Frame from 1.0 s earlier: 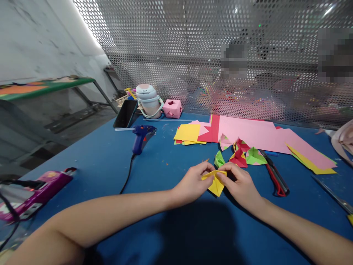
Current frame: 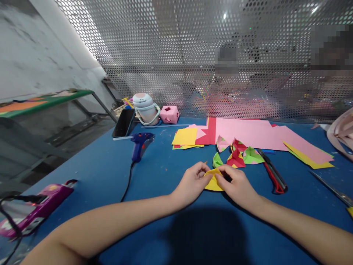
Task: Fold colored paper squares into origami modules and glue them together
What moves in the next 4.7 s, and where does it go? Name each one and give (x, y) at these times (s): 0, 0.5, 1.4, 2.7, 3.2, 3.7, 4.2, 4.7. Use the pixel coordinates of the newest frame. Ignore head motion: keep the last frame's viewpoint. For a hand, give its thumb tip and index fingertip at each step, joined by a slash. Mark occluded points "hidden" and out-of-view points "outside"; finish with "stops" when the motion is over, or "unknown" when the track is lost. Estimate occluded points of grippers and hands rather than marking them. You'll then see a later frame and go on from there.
yellow origami module: (213, 180) (211, 180) (214, 191) (206, 178) (207, 177) (211, 175) (210, 174) (207, 172)
green origami module: (217, 160) (217, 160) (217, 160) (217, 160) (217, 166) (219, 161) (223, 158) (213, 174)
left hand: (214, 174)/(210, 175) (211, 179)/(211, 176) (213, 185)/(217, 178) (204, 175)/(210, 169) (205, 173)/(210, 169) (212, 169)/(206, 170) stops
right hand: (216, 174)/(214, 175) (216, 178)/(210, 172) (212, 181)/(209, 184) (228, 161)/(219, 158) (221, 163)/(213, 159) (224, 161)/(226, 164) (226, 157)/(232, 160) (217, 170)/(224, 174)

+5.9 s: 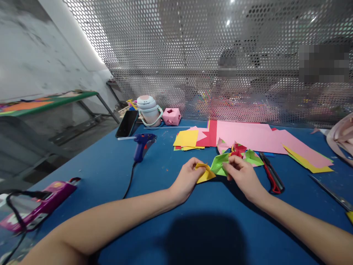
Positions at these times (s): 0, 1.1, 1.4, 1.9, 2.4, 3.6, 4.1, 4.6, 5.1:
yellow origami module: (206, 173) (210, 174) (211, 178) (209, 176) (211, 179) (210, 179) (211, 183) (212, 184) (213, 187)
green origami module: (220, 164) (220, 160) (216, 166) (211, 166) (210, 168) (209, 166) (209, 174) (210, 171) (208, 193)
left hand: (208, 169)/(204, 167) (209, 168)/(203, 168) (211, 171)/(202, 172) (211, 170)/(211, 164) (209, 173)/(210, 173) (213, 175)/(211, 174) (209, 178)/(212, 177) (210, 178)/(213, 175) (211, 180)/(211, 181)
right hand: (224, 162)/(227, 168) (222, 162)/(227, 164) (216, 169)/(224, 170) (213, 174)/(218, 174) (216, 173)/(220, 178) (216, 172)/(221, 180) (215, 177)/(216, 182) stops

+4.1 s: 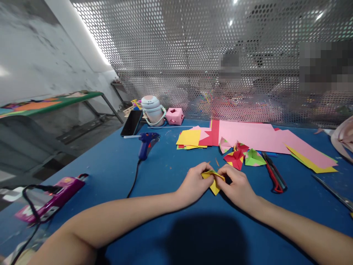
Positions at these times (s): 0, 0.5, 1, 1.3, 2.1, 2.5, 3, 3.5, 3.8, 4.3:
green origami module: (212, 173) (213, 170) (210, 191) (210, 186) (220, 187) (221, 185) (221, 183) (213, 169) (213, 168) (214, 175)
left hand: (211, 177)/(214, 176) (212, 176)/(215, 174) (213, 179)/(214, 180) (212, 173)/(212, 174) (217, 175)/(212, 175) (215, 175)/(212, 172) (218, 174)/(218, 174) (216, 174)/(215, 175) (214, 174)/(213, 177) (213, 180)/(214, 183)
right hand: (218, 176)/(219, 180) (219, 173)/(219, 177) (218, 175)/(217, 178) (217, 175)/(216, 172) (218, 174)/(217, 177) (220, 171)/(221, 174) (221, 170)/(222, 176) (219, 173)/(219, 176) (219, 172)/(218, 175) (216, 177)/(211, 178)

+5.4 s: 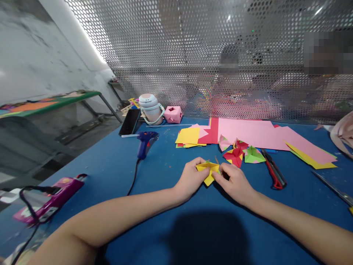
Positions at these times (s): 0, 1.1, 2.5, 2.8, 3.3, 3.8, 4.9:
yellow origami module: (208, 172) (221, 188) (174, 144) (185, 155) (189, 161) stops
green origami module: (207, 163) (220, 182) (174, 137) (191, 157) hidden hidden (191, 155)
blue hot glue gun: (146, 141) (146, 141) (218, 158) (204, 171) stops
left hand: (209, 169)/(207, 170) (220, 187)/(217, 187) (172, 146)/(170, 145) (184, 156)/(184, 152) (189, 161)/(193, 157) stops
right hand: (215, 172)/(223, 180) (154, 153)/(156, 146) (213, 171)/(214, 170) (202, 178)/(202, 176) (204, 177)/(203, 177) (202, 178)/(203, 179) (204, 178)/(206, 181)

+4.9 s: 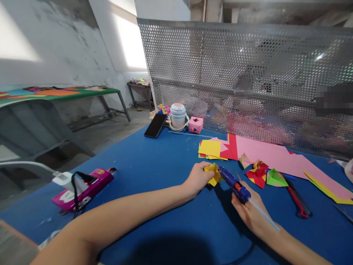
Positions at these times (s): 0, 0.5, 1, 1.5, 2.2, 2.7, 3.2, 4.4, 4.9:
yellow origami module: (213, 174) (213, 177) (213, 177) (213, 176) (212, 177) (213, 177) (213, 176) (232, 230) (234, 227)
green origami module: (215, 168) (215, 168) (215, 169) (215, 169) hidden hidden (219, 179) (244, 242) (246, 240)
left hand: (212, 174)/(217, 172) (212, 175)/(217, 174) (211, 176)/(217, 175) (211, 175)/(217, 174) (210, 175)/(216, 175) (210, 175)/(216, 175) (211, 176)/(216, 174) (231, 226)/(233, 222) (233, 213)/(231, 216)
right hand: (233, 193)/(234, 196) (233, 194)/(233, 196) (233, 195)/(235, 200) (235, 195)/(236, 199) (235, 196)/(235, 200) (236, 196)/(236, 201) (236, 195)/(236, 198) (238, 216)/(238, 218) (240, 216)/(239, 218)

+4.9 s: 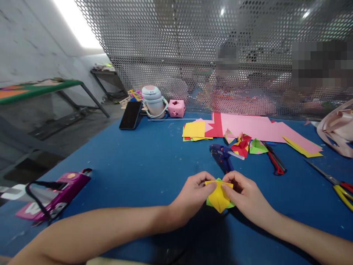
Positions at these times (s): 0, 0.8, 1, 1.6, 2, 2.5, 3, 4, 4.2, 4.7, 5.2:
yellow origami module: (219, 196) (218, 199) (219, 198) (220, 199) (221, 205) (220, 200) (220, 194) (216, 191) (216, 188) (212, 181) (207, 169)
green origami module: (229, 204) (231, 208) (231, 208) (232, 208) (233, 213) (213, 210) (228, 186) (222, 179) (216, 174) (219, 183) (213, 170)
blue hot glue gun: (221, 155) (221, 155) (221, 155) (221, 155) (221, 155) (221, 155) (221, 155) (221, 155) (221, 155) (228, 157) (233, 156)
left hand: (217, 185)/(216, 187) (217, 186)/(217, 190) (216, 186)/(218, 191) (218, 187)/(218, 193) (222, 190)/(219, 193) (214, 188)/(214, 190) (213, 187)/(210, 187) (221, 181)/(214, 181) (218, 179)/(210, 179) (215, 172)/(206, 173) (207, 164)/(202, 164)
right hand: (224, 185)/(224, 188) (226, 186)/(225, 191) (227, 186)/(224, 191) (224, 185)/(224, 191) (225, 188)/(226, 196) (224, 184)/(224, 193) (224, 186)/(222, 189) (223, 184)/(218, 176) (224, 182)/(224, 186) (230, 167)/(233, 160) (230, 166)/(226, 164)

